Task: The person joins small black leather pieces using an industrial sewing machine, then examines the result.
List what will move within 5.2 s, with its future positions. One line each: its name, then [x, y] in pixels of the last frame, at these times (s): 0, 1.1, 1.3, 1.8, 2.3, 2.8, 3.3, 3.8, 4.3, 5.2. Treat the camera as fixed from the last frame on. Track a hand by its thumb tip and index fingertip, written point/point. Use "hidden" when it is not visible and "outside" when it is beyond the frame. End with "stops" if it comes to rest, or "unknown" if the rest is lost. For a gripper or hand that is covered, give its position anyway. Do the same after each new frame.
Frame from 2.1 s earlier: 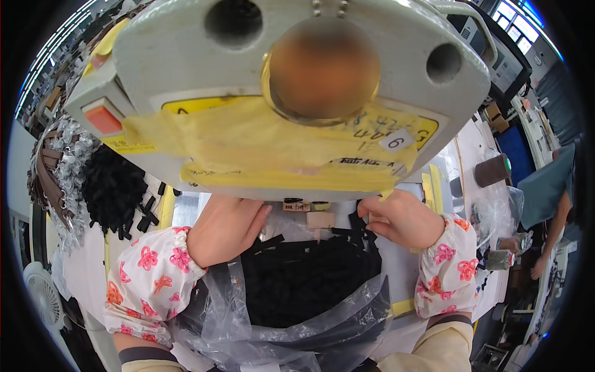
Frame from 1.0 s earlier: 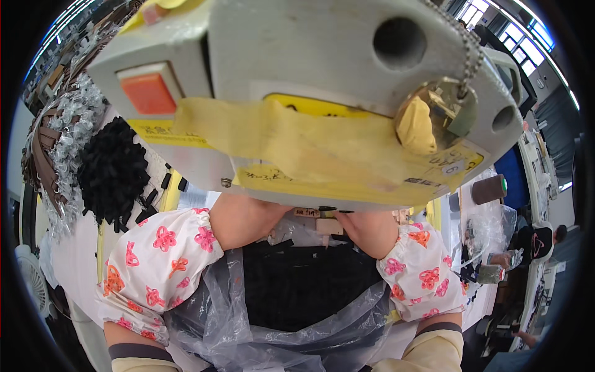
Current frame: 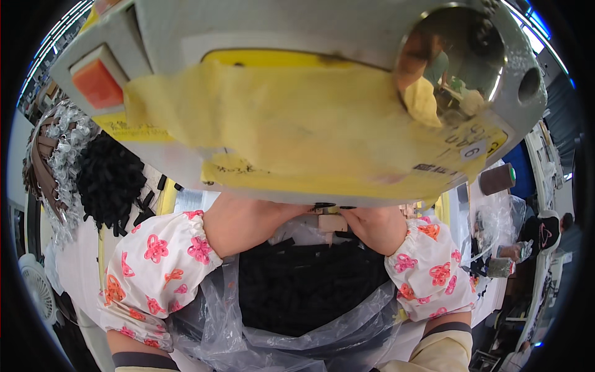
flat black leather strip: hidden hidden hidden hidden hidden hidden [354, 233] [353, 232] [338, 217] hidden
left hand: [300, 211]/[309, 195] [305, 205]/[308, 186] [291, 203]/[302, 187] [271, 197]/[278, 189] [272, 195]/[283, 184] [280, 196]/[290, 187] [213, 194]/[221, 176] [279, 199]/[289, 183] [277, 200]/[285, 183] [274, 212]/[294, 189]
right hand: [343, 209]/[340, 198] [337, 208]/[329, 191] [336, 210]/[328, 193] [337, 207]/[327, 188] [341, 204]/[331, 185] [347, 203]/[337, 183] [368, 244]/[369, 232] [374, 242]/[384, 231] [362, 225]/[362, 212] [349, 203]/[343, 182]

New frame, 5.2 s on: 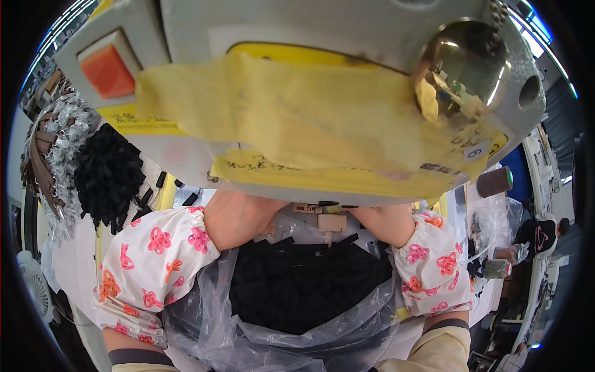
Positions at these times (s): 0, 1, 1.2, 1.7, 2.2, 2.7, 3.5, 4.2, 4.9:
left hand: [271, 212]/[290, 189] [293, 211]/[309, 195] [294, 208]/[310, 194] [283, 209]/[299, 196] [300, 212]/[310, 190] [271, 198]/[287, 185] [249, 194]/[273, 186] [174, 193]/[190, 180] outside
right hand: [345, 203]/[340, 182] [340, 208]/[335, 194] [327, 204]/[325, 188] [332, 207]/[326, 193] [330, 208]/[325, 192] [334, 206]/[327, 189] [311, 202]/[312, 198] [427, 313]/[432, 301] [436, 323]/[435, 314]

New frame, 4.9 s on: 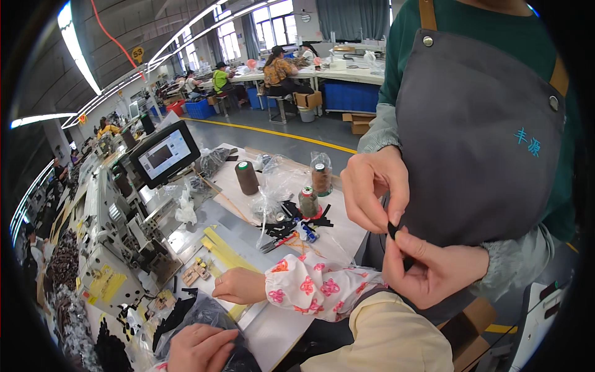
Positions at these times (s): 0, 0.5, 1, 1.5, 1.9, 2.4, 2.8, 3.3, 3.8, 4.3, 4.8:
small black leather loop: [392, 230] [318, 278] [274, 306] [216, 329] [224, 327] [226, 331] [229, 328] [226, 326] stops
left hand: [231, 347]/[232, 334] [305, 290]/[313, 277] [262, 315]/[269, 315] [204, 332]/[214, 340] [210, 330]/[212, 337] [213, 333]/[215, 334] [211, 332]/[212, 324] [207, 330]/[205, 322] [209, 329]/[204, 324] [211, 331]/[205, 325] [211, 335]/[205, 329]
right hand: [220, 300]/[219, 297] [340, 299]/[339, 286] [424, 293]/[398, 299] [211, 327]/[205, 323] [213, 326]/[215, 323] [213, 324]/[213, 322] [216, 323]/[217, 320] [217, 323]/[216, 319] [221, 331]/[213, 326] [218, 324]/[210, 317] [216, 323]/[209, 318]

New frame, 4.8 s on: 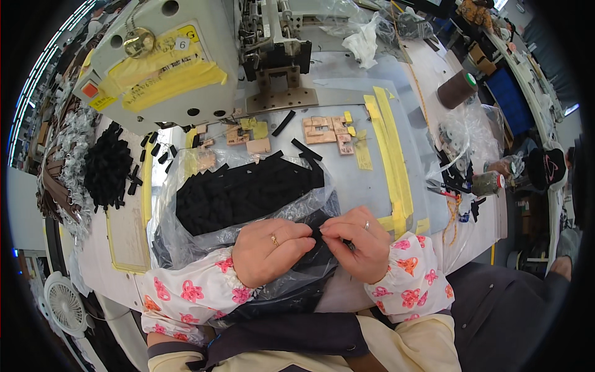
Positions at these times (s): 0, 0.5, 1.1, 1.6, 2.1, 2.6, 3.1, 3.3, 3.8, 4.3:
small black leather loop: [316, 234] [320, 231] [313, 233] [305, 240] [301, 240] [311, 232] [310, 237] [311, 234] [312, 226] [311, 234]
left hand: [302, 246]/[307, 240] [311, 248]/[313, 236] [305, 237]/[313, 222] [296, 241]/[302, 221] [293, 243]/[301, 224] [300, 237]/[309, 221] [301, 233]/[313, 217] [303, 233]/[315, 219] [304, 231]/[316, 220] [302, 235]/[314, 227]
right hand: [326, 236]/[329, 231] [331, 234]/[331, 228] [324, 231]/[325, 222] [319, 245]/[318, 229] [331, 228]/[339, 222] [320, 235]/[324, 229] stops

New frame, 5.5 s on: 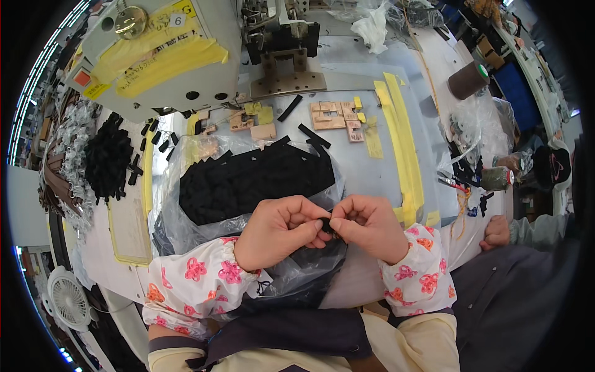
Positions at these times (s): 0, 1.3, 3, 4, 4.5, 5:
left hand: [318, 223]/[326, 220] [317, 224]/[323, 216] [314, 228]/[314, 223] [312, 223]/[306, 201] [313, 225]/[311, 207] [319, 221]/[327, 208]
right hand: [333, 222]/[334, 221] [331, 228]/[332, 224] [335, 220]/[320, 207] [333, 218]/[323, 216] [329, 225]/[328, 216] [336, 221]/[335, 213]

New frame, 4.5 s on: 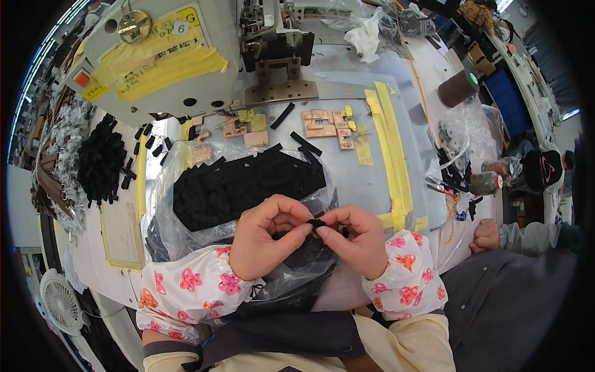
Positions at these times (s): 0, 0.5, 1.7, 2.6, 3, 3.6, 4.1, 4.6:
small black leather loop: [316, 224] [320, 223] [261, 232] [259, 239] [264, 241] [294, 198] [242, 211] [268, 132]
silver thread snips: [436, 183] [436, 183] hidden [279, 233] [280, 237] [309, 195] [313, 203] [295, 114]
left hand: [305, 230]/[303, 212] [311, 227]/[319, 214] [257, 245]/[261, 215] [253, 249]/[259, 224] [258, 251]/[262, 227] [296, 207]/[296, 191] [248, 221]/[243, 201] [271, 142]/[266, 133]
right hand: [320, 230]/[320, 222] [327, 226]/[326, 219] [437, 180]/[437, 172] [290, 247]/[294, 228] [298, 245]/[302, 238] [325, 205]/[327, 195] [325, 210]/[332, 198] [306, 128]/[309, 122]

